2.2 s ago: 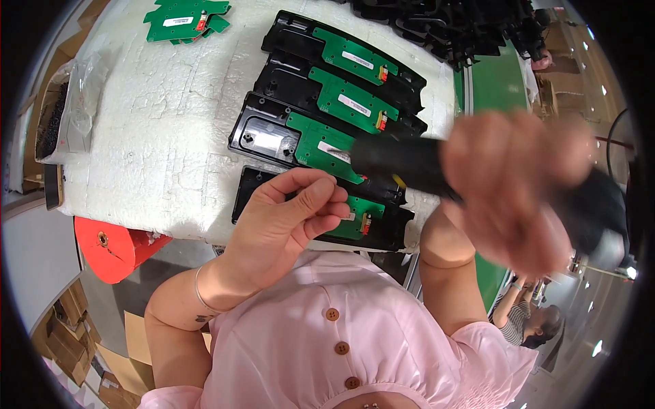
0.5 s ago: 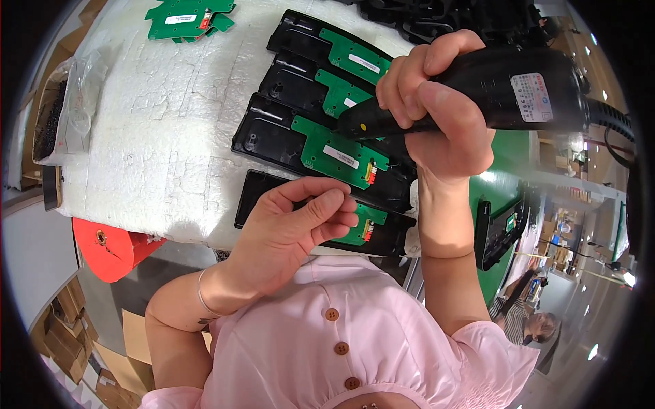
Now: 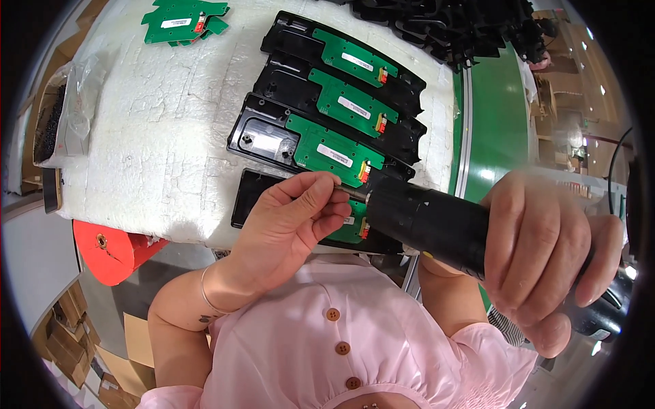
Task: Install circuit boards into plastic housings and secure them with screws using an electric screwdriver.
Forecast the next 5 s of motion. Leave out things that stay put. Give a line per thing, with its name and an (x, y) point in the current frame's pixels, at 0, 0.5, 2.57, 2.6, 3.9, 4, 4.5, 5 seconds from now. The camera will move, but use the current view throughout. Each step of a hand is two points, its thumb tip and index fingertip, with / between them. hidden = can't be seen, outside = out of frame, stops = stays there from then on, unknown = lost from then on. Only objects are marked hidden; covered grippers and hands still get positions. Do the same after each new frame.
black electric screwdriver: (491, 245) (454, 155) (408, 47) (410, 45) (446, 257) (447, 252) (445, 267) (455, 319)
handful of small black screws: (311, 222) (322, 241) (290, 217) (288, 216) (329, 272) (329, 272) (304, 250) hidden
left hand: (312, 179)/(335, 178) (325, 203)/(356, 209) (325, 211)/(338, 205) (324, 210)/(335, 203) (333, 254)/(353, 254) (333, 254)/(346, 260) (326, 243)/(336, 238) (326, 241)/(347, 238)
right hand: (541, 347)/(585, 281) (425, 158)/(434, 91) (318, 52)/(357, 15) (323, 50)/(360, 16) (435, 273)/(461, 222) (433, 266)/(457, 217) (427, 289)/(461, 244) (468, 393)/(510, 365)

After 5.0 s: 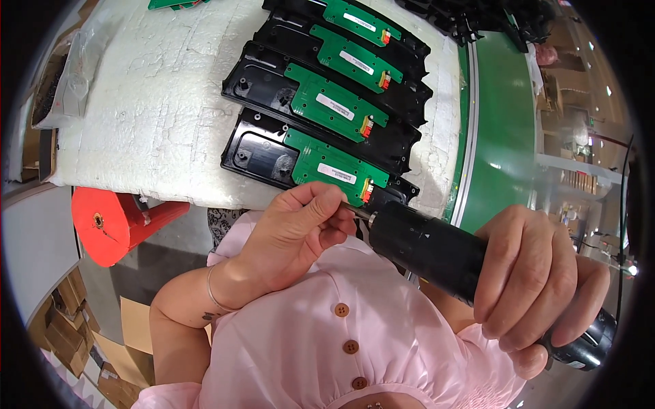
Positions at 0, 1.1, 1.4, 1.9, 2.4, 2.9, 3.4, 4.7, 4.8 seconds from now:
black electric screwdriver: (486, 274) (476, 125) (489, 149) (480, 254) (450, 213) (457, 224) (474, 270) (483, 240) (487, 260)
handful of small black screws: hidden (317, 200) (315, 195) (320, 215) (317, 240) (288, 209) hidden (296, 208) (293, 205)
left hand: (326, 192)/(350, 193) (345, 190)/(356, 185) (337, 185)/(349, 180) (320, 188)/(342, 182) (319, 207)/(341, 221) (307, 199)/(316, 197) (304, 191)/(324, 197) (317, 201)/(339, 200) (318, 198)/(335, 195)
right hand: (510, 372)/(556, 331) (447, 131)/(452, 71) (490, 158)/(506, 100) (500, 348)/(558, 296) (419, 241)/(459, 164) (435, 279)/(492, 203) (502, 370)/(554, 319) (517, 341)/(578, 296) (515, 359)/(568, 309)

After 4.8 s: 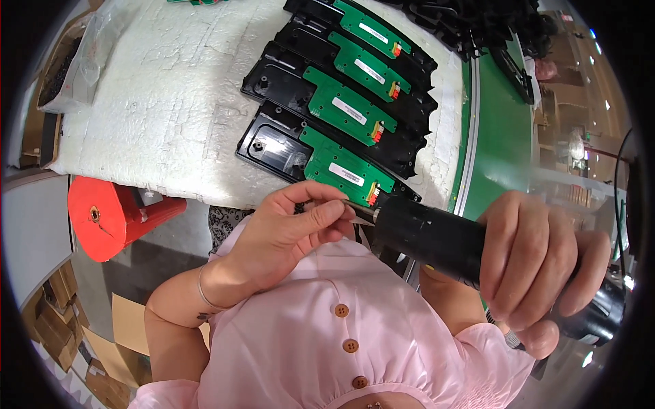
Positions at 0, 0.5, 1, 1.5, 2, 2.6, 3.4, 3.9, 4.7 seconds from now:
black electric screwdriver: (491, 258) (489, 269) (480, 231) (439, 218) (527, 211) (536, 204) (543, 223) (541, 216) (547, 250)
handful of small black screws: (304, 207) hidden hidden hidden (327, 222) (330, 210) (335, 189) (345, 190) (357, 177)
left hand: (329, 201)/(344, 199) (339, 192)/(351, 201) (369, 244)/(380, 239) (334, 211)/(347, 201) (341, 194)/(360, 203) (342, 146)/(364, 166) (346, 152)/(362, 167) (360, 158)/(365, 167) (369, 144)/(374, 159)
right hand: (520, 344)/(564, 299) (522, 342)/(556, 306) (493, 264)/(517, 220) (395, 215)/(418, 199) (505, 214)/(512, 185) (537, 205)/(529, 172) (542, 228)/(540, 194) (538, 227)/(535, 186) (546, 263)/(545, 225)

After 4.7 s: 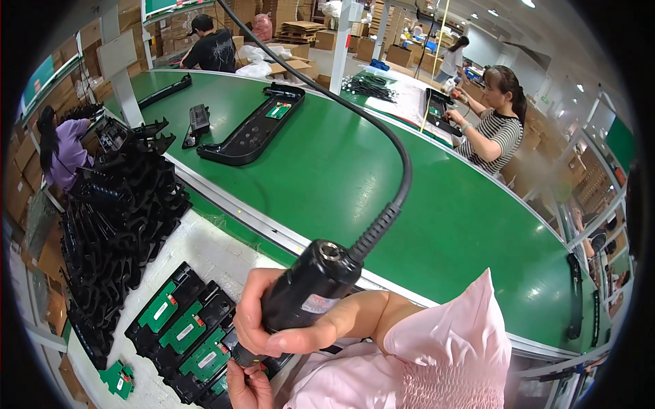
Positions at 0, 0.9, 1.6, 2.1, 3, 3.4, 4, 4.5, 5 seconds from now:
black electric screwdriver: (299, 299) outside outside outside outside outside outside outside outside
handful of small black screws: (249, 378) (299, 389) (272, 397) (263, 396) (281, 397) (266, 397) (281, 396) (294, 394) (275, 402)
left hand: (230, 363)/(240, 363) (284, 382)/(296, 369) (277, 390)/(282, 382) (262, 386)/(266, 377) (266, 387)/(278, 379) (267, 386)/(271, 378) (254, 387)/(260, 381) (278, 383)/(291, 369) (278, 391)/(282, 382)
right hand: (285, 347)/(256, 320) (239, 349)/(214, 335) (215, 373)/(198, 358) (233, 405)/(208, 385) (211, 366)/(183, 352) (203, 370)/(186, 356) outside (249, 397)/(226, 377) (245, 406)/(230, 386)

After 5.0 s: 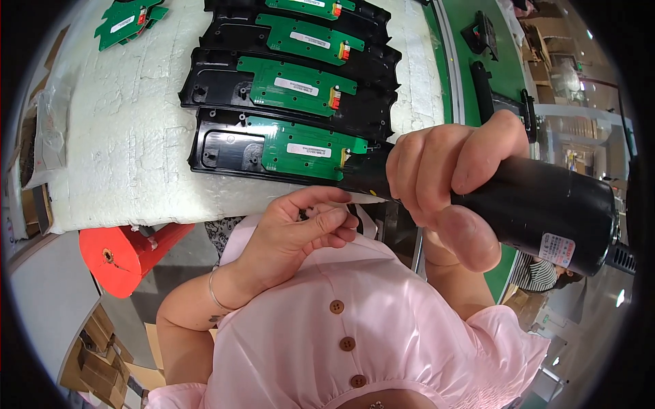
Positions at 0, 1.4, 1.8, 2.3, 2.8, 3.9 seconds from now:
black electric screwdriver: (483, 196) (515, 131) (514, 119) (516, 83) (436, 73) (438, 38)
handful of small black screws: (304, 215) (338, 203) (342, 207) (238, 189) hidden hidden
black plastic housing with green circuit board: (295, 149) (295, 149) (295, 149) (295, 149) (295, 149) (308, 83)
left hand: (334, 208)/(345, 203) (346, 169)/(370, 170) (346, 172)/(373, 175) (229, 148)/(248, 168) unknown
right hand: (441, 214)/(478, 168) (510, 149)/(520, 99) (495, 140)/(502, 103) (538, 59)/(523, 38) (441, 54)/(435, 53) (352, 65)/(344, 42)

